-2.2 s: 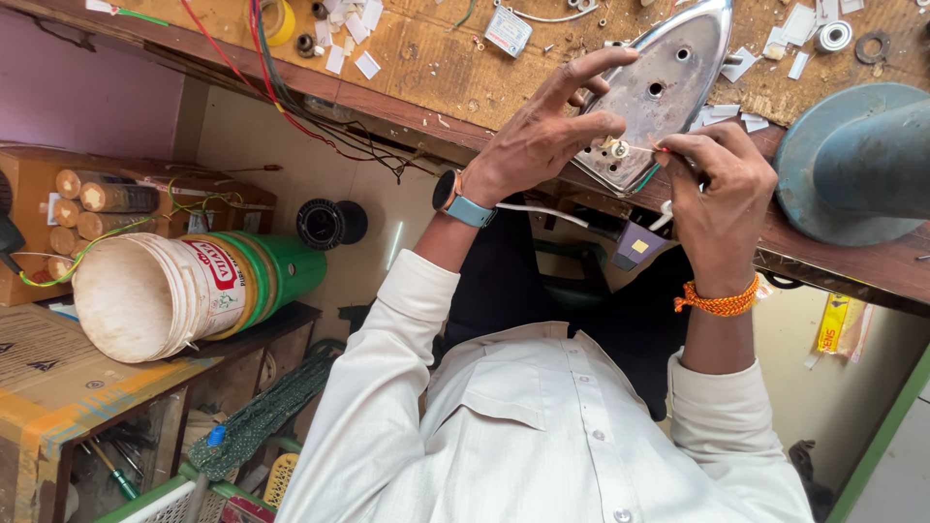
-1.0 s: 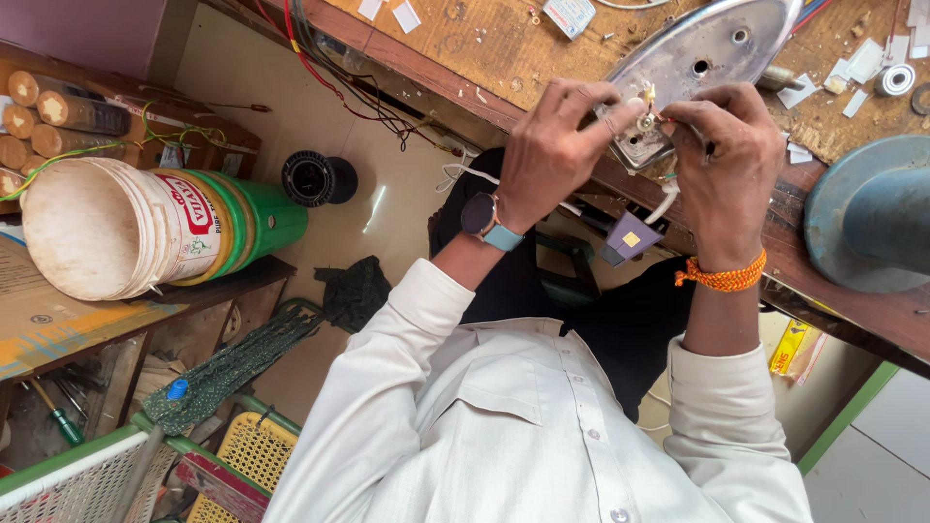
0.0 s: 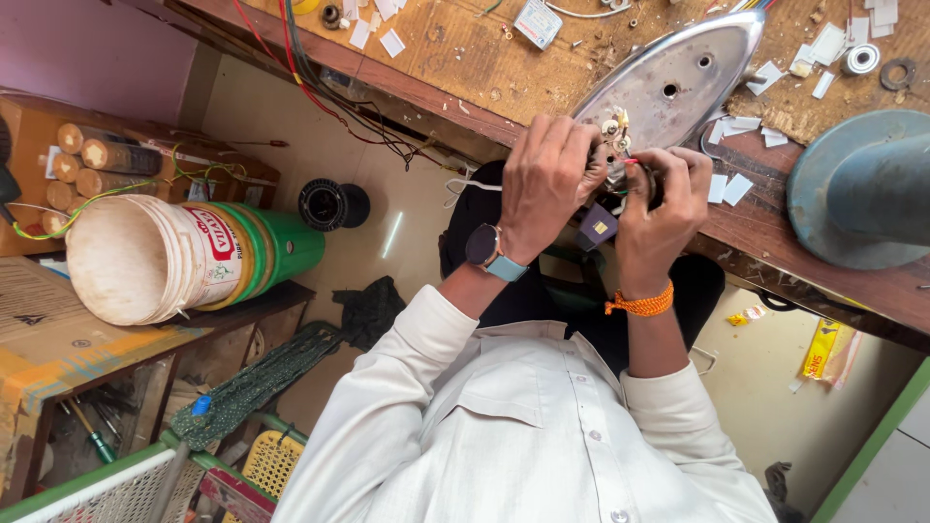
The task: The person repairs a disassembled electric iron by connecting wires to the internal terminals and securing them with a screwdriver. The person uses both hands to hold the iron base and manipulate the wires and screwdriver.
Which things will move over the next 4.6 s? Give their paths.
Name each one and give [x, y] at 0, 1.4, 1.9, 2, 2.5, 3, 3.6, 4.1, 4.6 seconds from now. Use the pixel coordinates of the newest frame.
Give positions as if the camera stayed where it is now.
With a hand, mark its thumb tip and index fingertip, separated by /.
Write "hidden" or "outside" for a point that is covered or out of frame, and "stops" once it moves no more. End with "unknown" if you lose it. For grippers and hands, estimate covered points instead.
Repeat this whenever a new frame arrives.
metal iron base: [666, 90] [651, 100] [641, 94] [628, 94] [641, 115] [630, 118] [615, 114] [611, 110] [613, 102]
white power cord with colored wires: [619, 189] [609, 183] [606, 171] [605, 176] [595, 191] [605, 204] [569, 192] [559, 186] [572, 180]
purple plastic cord cover: [597, 227] [607, 232] [600, 232] [597, 232] [597, 232] [583, 232] hidden hidden [486, 224]
left hand: [604, 147]/[591, 138] [597, 167]/[595, 149] [591, 150]/[585, 143] [589, 161]/[587, 148] [585, 187]/[584, 168] [580, 217]/[556, 204] [570, 208]/[535, 183] [563, 197]/[555, 167] [565, 196]/[571, 169]
right hand: [631, 159]/[643, 153] [614, 173]/[626, 155] [613, 159]/[625, 149] [613, 155]/[626, 150] [608, 177]/[611, 171] [620, 176]/[609, 175] [599, 179]/[596, 163] [607, 169]/[601, 152] [594, 152]/[592, 150]

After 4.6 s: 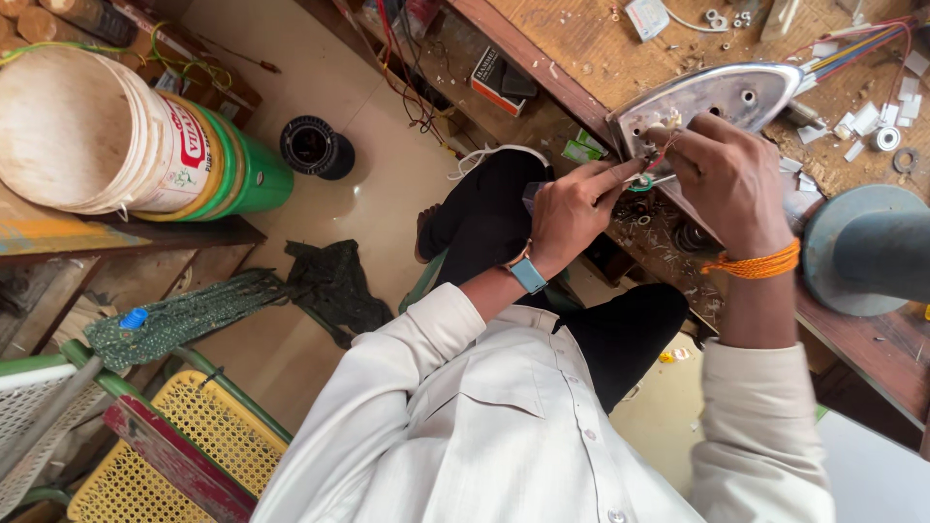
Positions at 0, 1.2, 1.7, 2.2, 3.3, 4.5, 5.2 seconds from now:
metal iron base: [703, 108] [702, 102] [698, 106] [688, 107] [687, 97] [703, 104] [700, 92]
purple plastic cord cover: [535, 193] hidden hidden hidden [602, 237] [600, 204] [604, 208]
left hand: [620, 186]/[640, 160] [626, 178]/[647, 147] [645, 153]/[640, 134] [629, 157]/[629, 154] [628, 134]/[659, 151] [645, 166]/[672, 146] [665, 159]/[676, 133]
right hand: [668, 150]/[668, 147] [667, 153]/[682, 147] [657, 163]/[671, 160] [653, 161]/[667, 161] [660, 168]/[675, 153] [636, 167]/[659, 157] [672, 147]/[674, 152]

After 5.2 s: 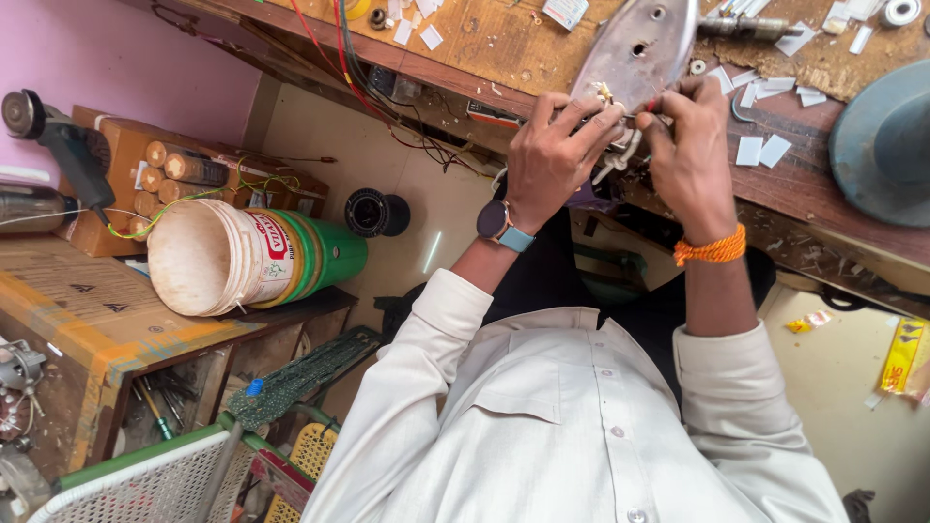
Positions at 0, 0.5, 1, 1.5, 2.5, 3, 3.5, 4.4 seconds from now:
metal iron base: [635, 55] [625, 61] [624, 65] [623, 65] [624, 66] [665, 65] [637, 58] [631, 55]
left hand: [618, 130]/[617, 104] [597, 138]/[619, 112] [607, 132]/[615, 114] [592, 106]/[588, 89] [605, 123]/[621, 102] [647, 85]/[644, 71] [628, 182]/[604, 148] [598, 159]/[594, 139]
right hand: [637, 114]/[645, 117] [636, 119]/[645, 118] [633, 116]/[642, 114] [630, 122]/[638, 125] [625, 153]/[626, 137] [623, 138]/[632, 132] [623, 133]/[628, 118] [623, 114]/[632, 107]

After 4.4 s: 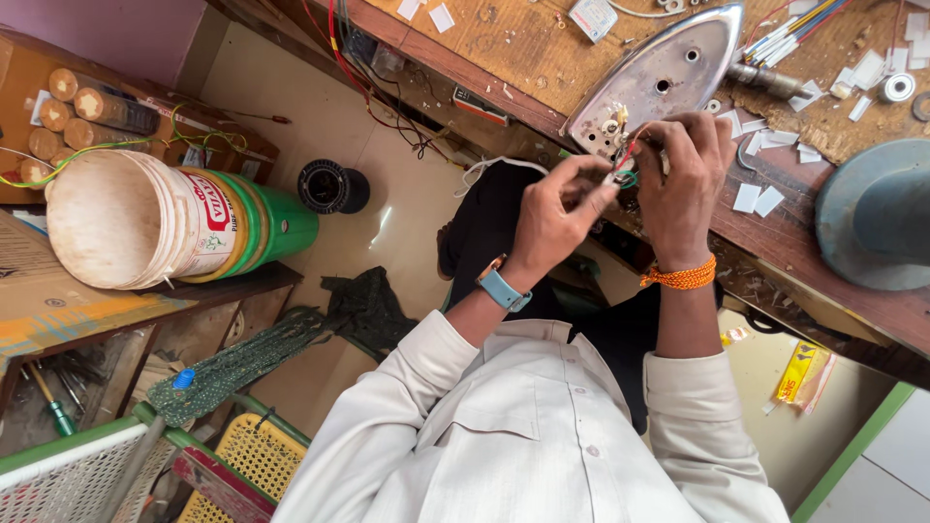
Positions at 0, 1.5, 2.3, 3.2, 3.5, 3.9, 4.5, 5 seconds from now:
metal iron base: [657, 84] [676, 89] [672, 83] [681, 82] [692, 82] [695, 92] [675, 82] [676, 77]
white power cord with colored wires: [616, 174] [626, 182] [624, 173] [633, 181] [653, 163] [655, 156] [651, 169] [650, 167]
purple plastic cord cover: hidden hidden [568, 208] [571, 209] [582, 209] [586, 215] [593, 223] [604, 221]
left hand: [608, 185]/[606, 164] [589, 216]/[622, 150] [626, 153]/[651, 115] [628, 140]/[651, 121] [644, 167]/[643, 131] [644, 155]/[637, 129] [623, 148]/[623, 123] [634, 137]/[628, 120]
right hand: [636, 142]/[647, 137] [629, 165]/[651, 143] [619, 177]/[678, 132] [624, 186]/[669, 149] [664, 153]/[698, 124] [672, 146]/[713, 107] [659, 154]/[692, 119] [651, 157]/[682, 116]

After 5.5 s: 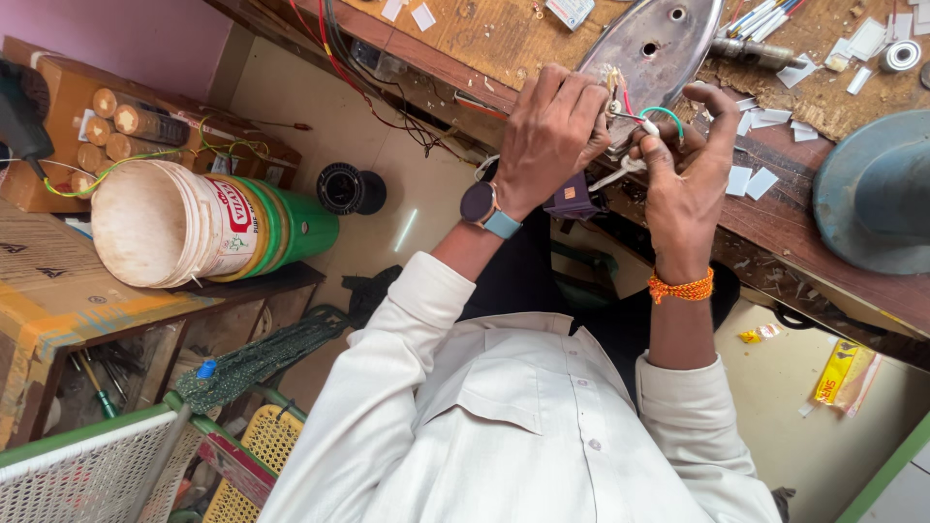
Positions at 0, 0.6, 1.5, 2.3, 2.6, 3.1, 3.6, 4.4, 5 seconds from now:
white power cord with colored wires: [635, 154] [638, 158] [618, 170] [626, 168] [628, 171] [640, 167] [630, 161] [633, 171] [640, 169]
purple plastic cord cover: [570, 196] [578, 208] [581, 197] [582, 206] [584, 206] [585, 204] [583, 215] [585, 209] [585, 205]
left hand: [603, 115]/[596, 99] [614, 130]/[616, 101] [613, 117]/[624, 91] [589, 137]/[612, 110] [613, 144]/[629, 117] [637, 152]/[632, 119] [627, 140]/[625, 108] [620, 114]/[635, 102] [571, 98]/[554, 89]
right hand: [647, 139]/[686, 92] [648, 142]/[664, 104] [634, 136]/[628, 125] [630, 149]/[712, 73] [633, 151]/[713, 76] [658, 135]/[752, 69] [643, 135]/[747, 54] [641, 144]/[719, 58] [658, 138]/[737, 57]

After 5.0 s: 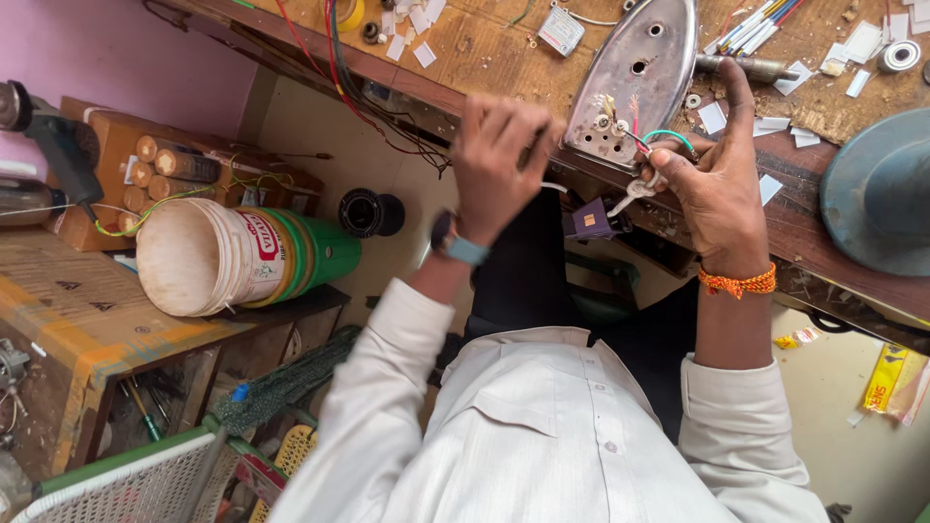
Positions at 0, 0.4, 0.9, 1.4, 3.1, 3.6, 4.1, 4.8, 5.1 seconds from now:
metal iron base: [634, 80] [641, 70] [637, 76] [610, 69] [585, 70] [596, 79] [597, 74] stops
white power cord with colored wires: [641, 183] [637, 186] [638, 189] [596, 175] [561, 168] [569, 170] [572, 165] stops
purple plastic cord cover: [589, 221] [586, 222] [586, 227] [571, 228] [592, 206] [562, 209] [566, 203] hidden hidden
green-handled screwdriver: hidden hidden hidden hidden hidden hidden [857, 381] [629, 170] [627, 169]
left hand: [564, 123]/[547, 115] [624, 142]/[625, 117] [564, 154]/[562, 138] [594, 145]/[585, 114] [560, 121]/[548, 104] [567, 125]/[565, 108] [566, 132]/[564, 115] stops
right hand: [654, 154]/[729, 69] [649, 158]/[715, 72] [637, 166]/[714, 68] [598, 164]/[669, 77] outside unknown

